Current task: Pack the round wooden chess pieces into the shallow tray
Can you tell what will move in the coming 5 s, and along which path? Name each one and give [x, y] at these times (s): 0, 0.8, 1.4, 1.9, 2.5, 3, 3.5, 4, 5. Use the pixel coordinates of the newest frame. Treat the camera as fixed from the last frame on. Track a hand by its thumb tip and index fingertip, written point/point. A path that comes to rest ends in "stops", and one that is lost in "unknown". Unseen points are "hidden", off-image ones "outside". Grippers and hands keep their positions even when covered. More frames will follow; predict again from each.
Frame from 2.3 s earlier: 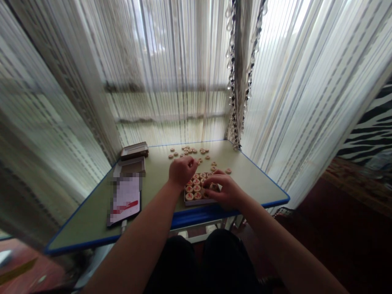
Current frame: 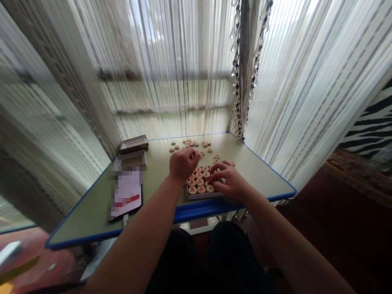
left hand: [197, 152]/[195, 159] [197, 152]/[196, 159] [180, 148]/[182, 150] [189, 148]/[190, 155] [190, 149]/[190, 154] [196, 150]/[195, 157] [197, 152]/[196, 158] stops
right hand: [215, 183]/[209, 185] [213, 185]/[209, 184] [211, 161]/[207, 159] [207, 157]/[207, 156] [207, 152]/[206, 150] [214, 177]/[213, 170] [210, 184]/[209, 182] [213, 178]/[210, 177] [217, 168]/[213, 165]

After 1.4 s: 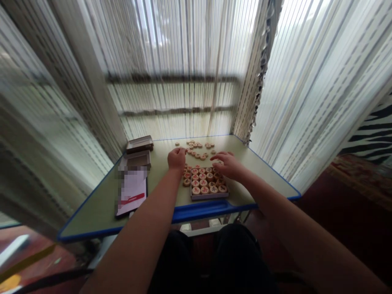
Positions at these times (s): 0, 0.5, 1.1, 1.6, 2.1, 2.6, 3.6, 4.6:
left hand: [183, 148]/[186, 151] [193, 149]/[193, 155] [194, 149]/[193, 155] [200, 151]/[198, 157] [201, 153]/[199, 159] [200, 153]/[199, 159] [200, 154]/[199, 160] [196, 164]/[196, 166]
right hand: [214, 162]/[210, 160] [210, 158]/[210, 157] [210, 153]/[209, 151] [217, 178]/[216, 171] [213, 184]/[212, 182] [216, 179]/[213, 178] [220, 169]/[216, 166] [219, 167]/[215, 167]

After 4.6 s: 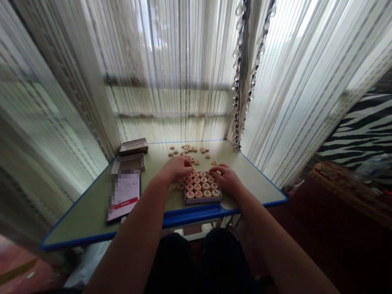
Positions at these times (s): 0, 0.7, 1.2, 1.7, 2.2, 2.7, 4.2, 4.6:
left hand: [192, 168]/[192, 171] [198, 172]/[202, 173] [198, 172]/[202, 173] [197, 173]/[198, 173] [192, 169]/[192, 169] [198, 166]/[197, 168] [206, 183]/[206, 176] [206, 185]/[206, 177]
right hand: [214, 172]/[210, 171] [210, 176]/[205, 175] [210, 176]/[205, 175] [210, 175]/[206, 173] [214, 174]/[211, 172] [213, 179]/[211, 179] [217, 185]/[213, 185] [217, 185]/[212, 186]

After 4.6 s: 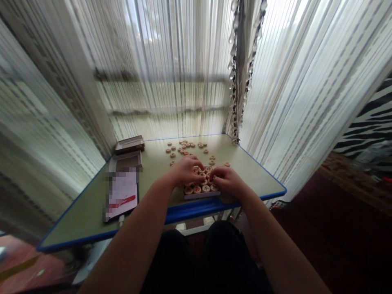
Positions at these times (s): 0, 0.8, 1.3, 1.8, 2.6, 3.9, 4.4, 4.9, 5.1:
left hand: [205, 179]/[204, 171] [197, 161]/[195, 162] [187, 156]/[185, 160] [183, 158]/[182, 160] [203, 179]/[197, 177] [177, 158]/[178, 157] [183, 160]/[179, 155] [172, 150]/[174, 152] [166, 150]/[169, 155]
right hand: [216, 179]/[211, 180] [213, 183]/[210, 187] [214, 177]/[209, 180] [225, 168]/[218, 163] [210, 179]/[206, 181] [216, 166]/[213, 161] [216, 167]/[213, 166] [219, 165]/[214, 165] [218, 164]/[215, 163]

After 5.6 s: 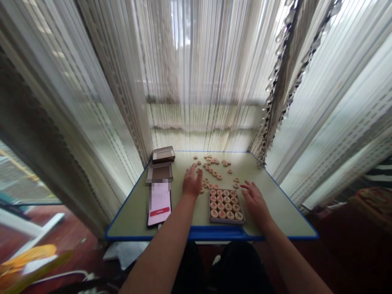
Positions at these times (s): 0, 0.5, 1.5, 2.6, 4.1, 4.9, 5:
printed cardboard box lid: [164, 154] [164, 154] [163, 153] [167, 152] [165, 152] [168, 206] [175, 217]
left hand: [200, 171]/[196, 166] [185, 159]/[181, 152] [145, 156]/[154, 155] unknown
right hand: [244, 190]/[240, 186] [238, 177]/[234, 165] [173, 155]/[175, 152] [173, 159]/[174, 156] [174, 152]/[167, 150] [184, 216]/[194, 181] [183, 245]/[190, 198]

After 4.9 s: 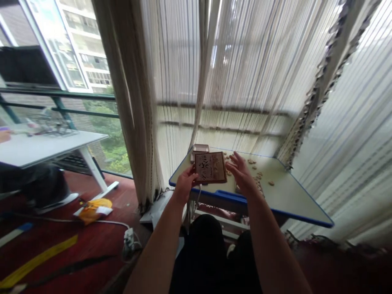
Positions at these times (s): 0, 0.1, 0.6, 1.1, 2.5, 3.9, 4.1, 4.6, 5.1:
shallow tray of chess pieces: [248, 183] [248, 183] [248, 183] [248, 183] [247, 189] [280, 204] [289, 207] [291, 192] [274, 173]
printed cardboard box lid: [210, 167] [215, 174] [264, 188] [255, 174] [249, 181] [283, 197] [292, 199] [294, 185] [276, 170]
left hand: [200, 172]/[199, 161] [203, 180]/[202, 168] [253, 181]/[251, 165] [249, 161]/[250, 162] [239, 172]/[241, 172] [280, 201]/[275, 190] [290, 202]/[283, 192] [293, 191]/[286, 182] [278, 174]/[271, 168]
right hand: [226, 164]/[232, 151] [226, 174]/[230, 157] [281, 189]/[274, 193] [266, 181]/[262, 191] [260, 189]/[261, 182] [297, 210]/[295, 202] [308, 212]/[306, 204] [304, 195]/[297, 193] unknown

